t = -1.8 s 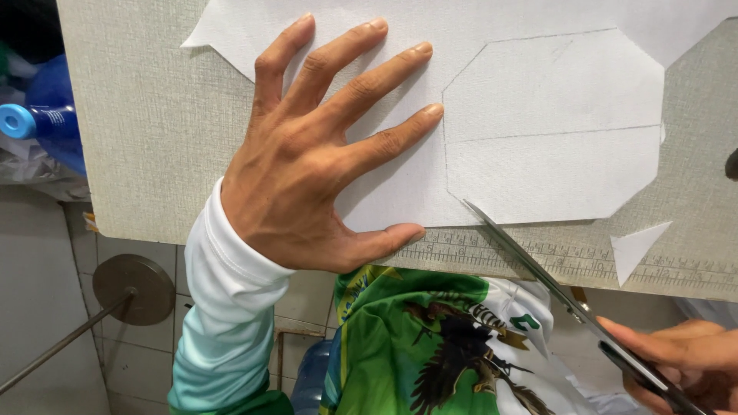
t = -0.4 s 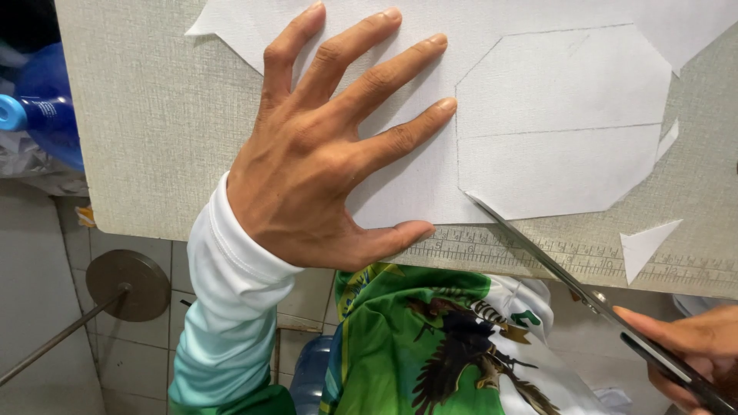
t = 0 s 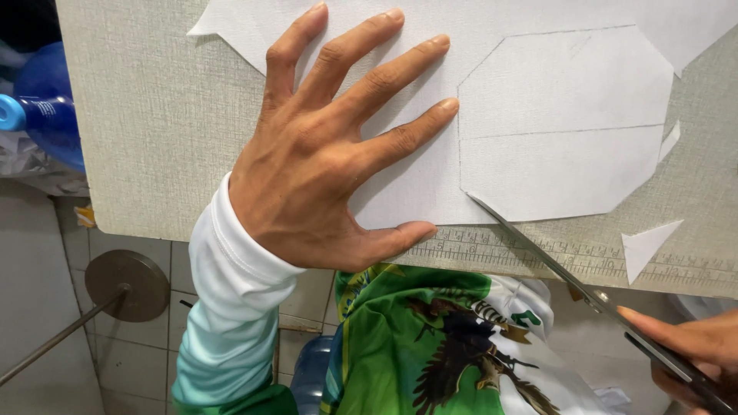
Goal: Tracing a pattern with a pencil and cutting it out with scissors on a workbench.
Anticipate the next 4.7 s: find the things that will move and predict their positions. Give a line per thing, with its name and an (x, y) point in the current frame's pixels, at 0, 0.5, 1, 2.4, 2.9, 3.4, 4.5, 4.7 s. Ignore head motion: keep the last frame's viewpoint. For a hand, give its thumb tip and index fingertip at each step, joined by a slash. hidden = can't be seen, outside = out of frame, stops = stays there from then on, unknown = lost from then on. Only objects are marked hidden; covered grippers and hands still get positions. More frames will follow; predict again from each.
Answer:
large black-handled scissors: (598, 302) (599, 297) (596, 299) (547, 361) (547, 362) (539, 367) (547, 363) (548, 358)
large white pattern sheet: (475, 75) (475, 75) (475, 75) (503, 68) (498, 69) (505, 69) (514, 65) (510, 66)
left hand: (444, 230)/(454, 109) (441, 227)/(454, 109) (442, 228)/(456, 110) (551, 274)/(534, 277) (552, 269)/(535, 270) (556, 269)/(538, 272) (562, 266)/(540, 272) (558, 264)/(532, 276)
right hand: (660, 348)/(617, 334) (678, 398)/(614, 297) (617, 306)/(683, 387) (588, 400)/(564, 386) (567, 403)/(539, 378) outside/(553, 387) (573, 408)/(540, 380) outside/(568, 376)

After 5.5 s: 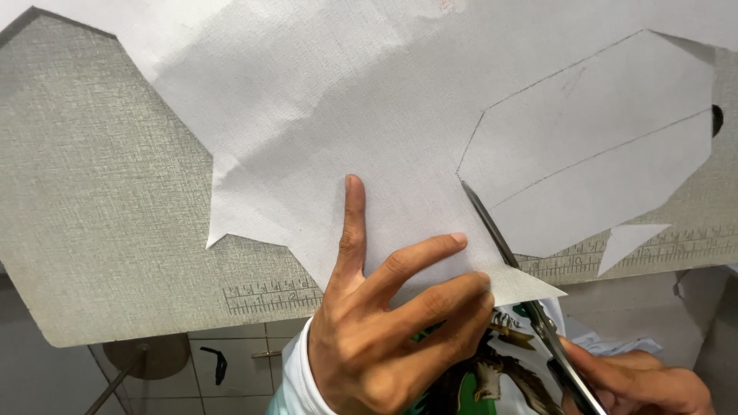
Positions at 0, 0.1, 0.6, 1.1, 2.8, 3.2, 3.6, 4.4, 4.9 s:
large black-handled scissors: (544, 326) (541, 323) (537, 322) (533, 319) hidden (639, 391) (653, 396) (666, 383) (662, 390)
large white pattern sheet: (392, 104) (392, 105) (393, 105) (391, 103) (315, 157) (313, 161) (324, 167) (332, 162) (330, 161)
left hand: (499, 295)/(479, 311) (499, 297)/(478, 311) (499, 296)/(478, 312) (508, 309)/(483, 313) (603, 411)/(501, 280) (531, 380)/(510, 320) (500, 365)/(497, 383) (499, 339)/(493, 396) (497, 347)/(493, 387)

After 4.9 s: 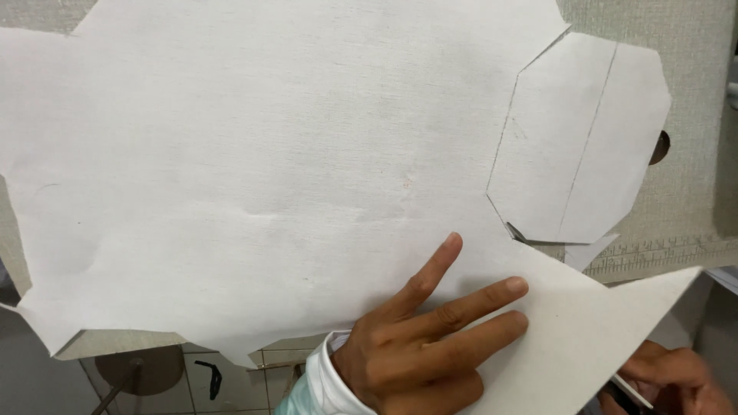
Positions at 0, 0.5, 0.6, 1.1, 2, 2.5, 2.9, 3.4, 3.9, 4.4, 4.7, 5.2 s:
large black-handled scissors: (625, 394) (624, 388) (625, 390) (594, 338) (620, 376) (512, 207) (537, 234) (578, 278) (550, 350) (542, 353) (535, 354) (535, 354)
large white pattern sheet: (317, 182) (303, 186) (305, 183) (310, 181) (334, 165) (303, 156) (366, 148) (428, 67) (347, 73) (329, 83) stops
left hand: (461, 348)/(459, 386) (462, 351)/(447, 373) (463, 347)/(447, 371) (429, 359)/(414, 383) (669, 369)/(655, 287) (610, 306)/(621, 362) (674, 410)/(600, 363) (554, 259)/(514, 284) (508, 225)/(483, 231) (484, 215)/(467, 223) stops
right hand: (680, 413)/(624, 354) (658, 391)/(607, 337) (655, 394)/(604, 338) (668, 400)/(607, 326) (664, 411)/(612, 329) (618, 411)/(627, 406) unknown

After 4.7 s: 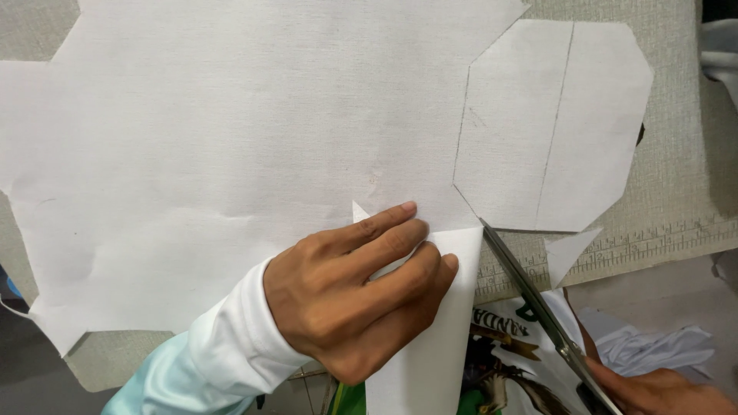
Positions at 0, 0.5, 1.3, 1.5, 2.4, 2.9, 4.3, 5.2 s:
left hand: (446, 261)/(429, 273) (446, 262)/(427, 273) (456, 258)/(430, 275) (457, 255)/(426, 280) (457, 263)/(428, 285) (456, 270)/(424, 293) (452, 277)/(425, 294) (444, 284)/(439, 288)
right hand: (622, 408)/(581, 366) (609, 381)/(576, 349) (615, 384)/(581, 360) (623, 398)/(588, 374) outside/(568, 361) (619, 393)/(571, 371) (634, 383)/(579, 364) outside/(589, 341)

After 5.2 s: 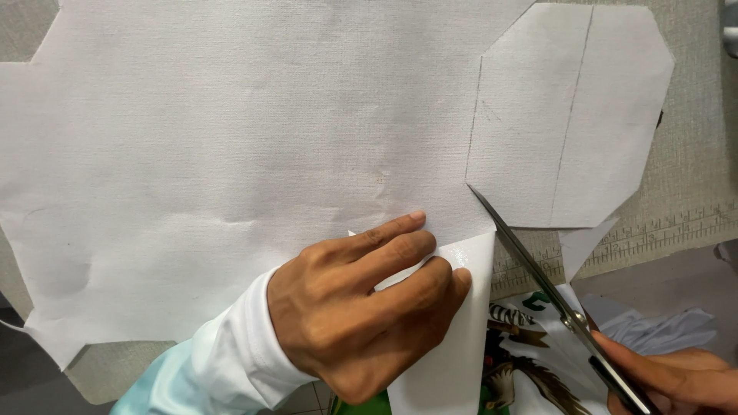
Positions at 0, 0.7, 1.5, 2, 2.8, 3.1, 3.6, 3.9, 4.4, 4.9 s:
large black-handled scissors: (575, 323) (576, 316) (591, 329) (579, 334) (581, 318) (587, 312) (591, 314) (582, 305) (579, 304) (569, 311)
large white pattern sheet: (286, 160) (283, 160) (309, 210) (300, 212) (311, 207) (301, 200) (312, 192) (308, 202) stops
left hand: (453, 282)/(448, 286) (450, 277)/(436, 289) (507, 331)/(492, 308) (493, 307)/(499, 311) (490, 303)/(506, 308) (482, 304)/(478, 321) (425, 287)/(406, 291) (425, 298)/(419, 296) (415, 293)/(424, 286) (422, 280)/(425, 286)
right hand: (653, 407)/(596, 328) (655, 404)/(597, 325) outside/(613, 322) (693, 409)/(590, 334) outside/(598, 325) (642, 408)/(600, 308) (669, 405)/(608, 304) (660, 400)/(606, 310) (652, 403)/(606, 310) (620, 407)/(587, 321)

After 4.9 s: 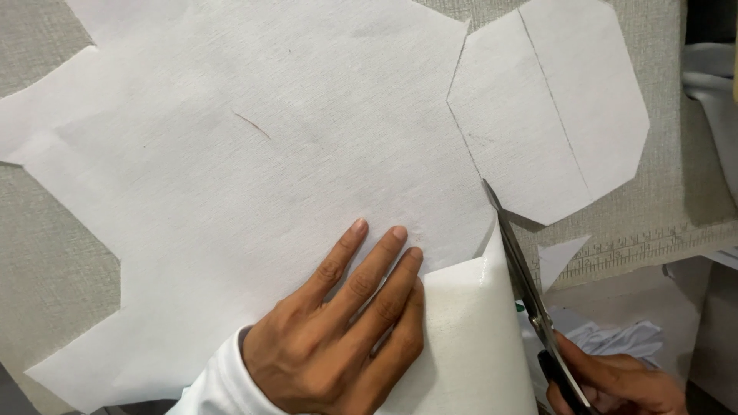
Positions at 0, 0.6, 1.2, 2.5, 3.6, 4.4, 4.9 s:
large black-handled scissors: (542, 323) (544, 325) (545, 321) (539, 305) (528, 288) (521, 267) (518, 263)
large white pattern sheet: (302, 203) (308, 201) (310, 201) (310, 201) (314, 192) stops
right hand: outside/(558, 333) (584, 393)/(570, 358) outside/(566, 332) (650, 397)/(562, 321) (560, 404)/(547, 299) (558, 395)/(545, 287) (563, 391)/(544, 283)

